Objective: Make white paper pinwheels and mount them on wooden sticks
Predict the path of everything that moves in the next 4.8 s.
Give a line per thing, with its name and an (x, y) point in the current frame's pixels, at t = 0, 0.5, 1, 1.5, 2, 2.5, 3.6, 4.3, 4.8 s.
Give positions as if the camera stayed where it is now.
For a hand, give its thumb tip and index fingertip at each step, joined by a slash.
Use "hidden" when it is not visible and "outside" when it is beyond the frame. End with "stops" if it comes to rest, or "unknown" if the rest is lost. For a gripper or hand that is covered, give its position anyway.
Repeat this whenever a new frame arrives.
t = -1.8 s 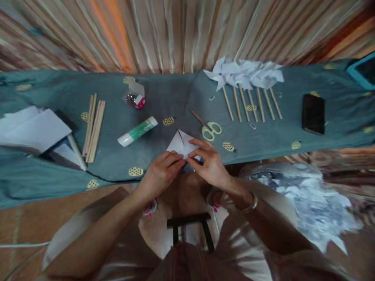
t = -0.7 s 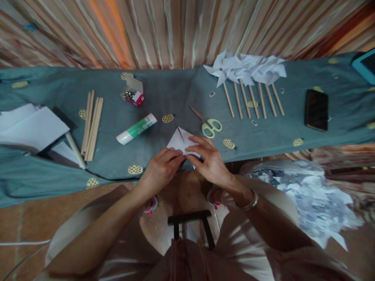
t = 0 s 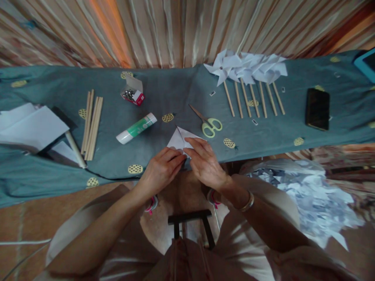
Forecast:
left hand: (183, 161)/(187, 159) (183, 159)/(187, 156) (184, 161)/(186, 158) (183, 162)/(186, 158) (171, 152)/(174, 149) (165, 149)/(173, 145) (181, 167)/(181, 166) stops
right hand: (192, 157)/(180, 152) (193, 153)/(182, 152) (195, 153)/(182, 152) (199, 149)/(189, 137) (198, 152)/(189, 147) (194, 156)/(185, 153) (189, 162)/(187, 164) (186, 156)/(185, 158) (185, 156)/(185, 156)

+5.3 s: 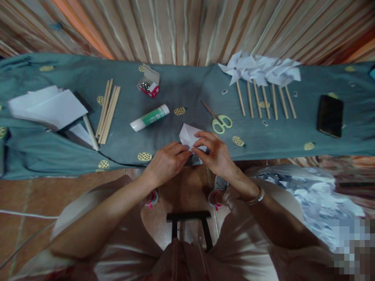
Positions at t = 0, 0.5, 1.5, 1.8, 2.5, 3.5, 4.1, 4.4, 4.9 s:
left hand: (188, 156)/(189, 156) (188, 156)/(190, 155) (189, 155)/(189, 153) (183, 148)/(182, 148) (177, 144)/(182, 142) (185, 157)/(186, 157) (185, 159)/(190, 154) (185, 158)/(188, 156) (185, 158)/(188, 156)
right hand: (194, 148)/(193, 149) (196, 150)/(187, 150) (204, 149)/(193, 142) (208, 146)/(198, 140) (197, 158)/(190, 148) (196, 156)/(194, 157) (191, 147)/(189, 150) stops

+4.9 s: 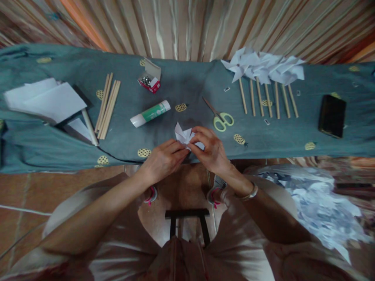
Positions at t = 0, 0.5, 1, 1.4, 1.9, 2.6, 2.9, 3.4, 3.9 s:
left hand: (185, 155)/(188, 154) (186, 155)/(188, 154) (187, 155)/(187, 152) (186, 153)/(188, 151) (179, 145)/(182, 145) (187, 155)/(189, 151) (185, 153)/(189, 151) (185, 157)/(189, 155) (186, 157)/(190, 153)
right hand: (190, 143)/(190, 146) (191, 144)/(185, 144) (194, 148)/(184, 147) (200, 148)/(188, 143) (204, 140)/(200, 137) (203, 151)/(197, 143) (206, 146)/(199, 143) (200, 148)/(196, 148) (196, 144)/(193, 147)

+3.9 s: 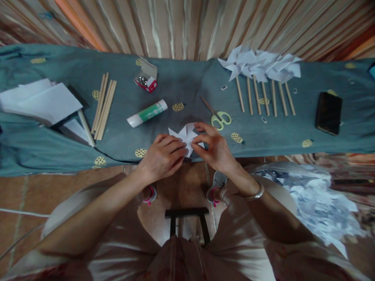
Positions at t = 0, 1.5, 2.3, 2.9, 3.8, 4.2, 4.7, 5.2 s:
white paper pinwheel: (187, 139) (187, 138) (186, 137) (187, 137) (184, 136) (186, 133) (180, 128) (183, 126)
left hand: (183, 156)/(188, 153) (184, 156)/(189, 153) (185, 156)/(191, 152) (184, 156)/(191, 153) (173, 143)/(169, 130) (177, 135)/(176, 131) (185, 135)/(180, 125) (186, 131)/(181, 118)
right hand: (193, 144)/(191, 146) (193, 143)/(191, 145) (193, 143)/(188, 145) (192, 146)/(185, 144) (192, 145)/(184, 145) (191, 142)/(181, 139) (190, 141)/(178, 134) (190, 129)/(197, 111)

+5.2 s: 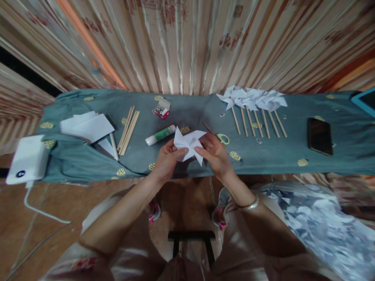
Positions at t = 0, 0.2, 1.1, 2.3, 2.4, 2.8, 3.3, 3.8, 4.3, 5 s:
white paper pinwheel: (190, 145) (191, 145) (189, 143) (188, 143) (188, 143) (188, 144) (185, 141) (169, 137) (127, 122) (122, 120)
left hand: (192, 150)/(188, 140) (193, 149)/(188, 140) (190, 143)/(186, 136) (194, 146)/(187, 133) (194, 146)/(187, 133) (194, 147)/(188, 133) (188, 142)/(182, 131) (169, 138)/(164, 128) (130, 124)/(124, 121) (123, 121)/(118, 121)
right hand: (195, 148)/(201, 134) (190, 149)/(196, 137) (188, 149)/(198, 132) (195, 148)/(194, 150) (195, 148)/(194, 150) (194, 149)/(193, 152) (202, 143)/(202, 138) (197, 139)/(195, 135) (166, 111)/(162, 113) (159, 110)/(159, 111)

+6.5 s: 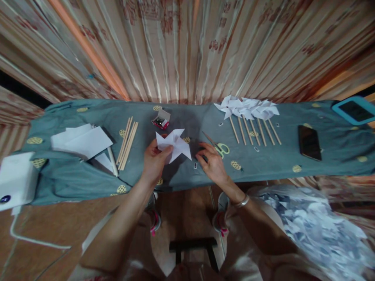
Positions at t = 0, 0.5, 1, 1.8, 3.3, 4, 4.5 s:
white paper pinwheel: (173, 145) (183, 145) (191, 147) (193, 151) (191, 151) (191, 151) (195, 153)
left hand: (175, 146)/(168, 138) (185, 146)/(178, 138) (194, 149)/(187, 139) (199, 154)/(192, 142) (198, 154)/(191, 140) (198, 155)/(191, 141) (199, 156)/(193, 150)
right hand: (197, 155)/(195, 157) (199, 159)/(197, 161) (199, 157)/(201, 158) (199, 157)/(199, 158) (198, 156)/(198, 158) (197, 155)/(201, 148) (197, 155)/(198, 157)

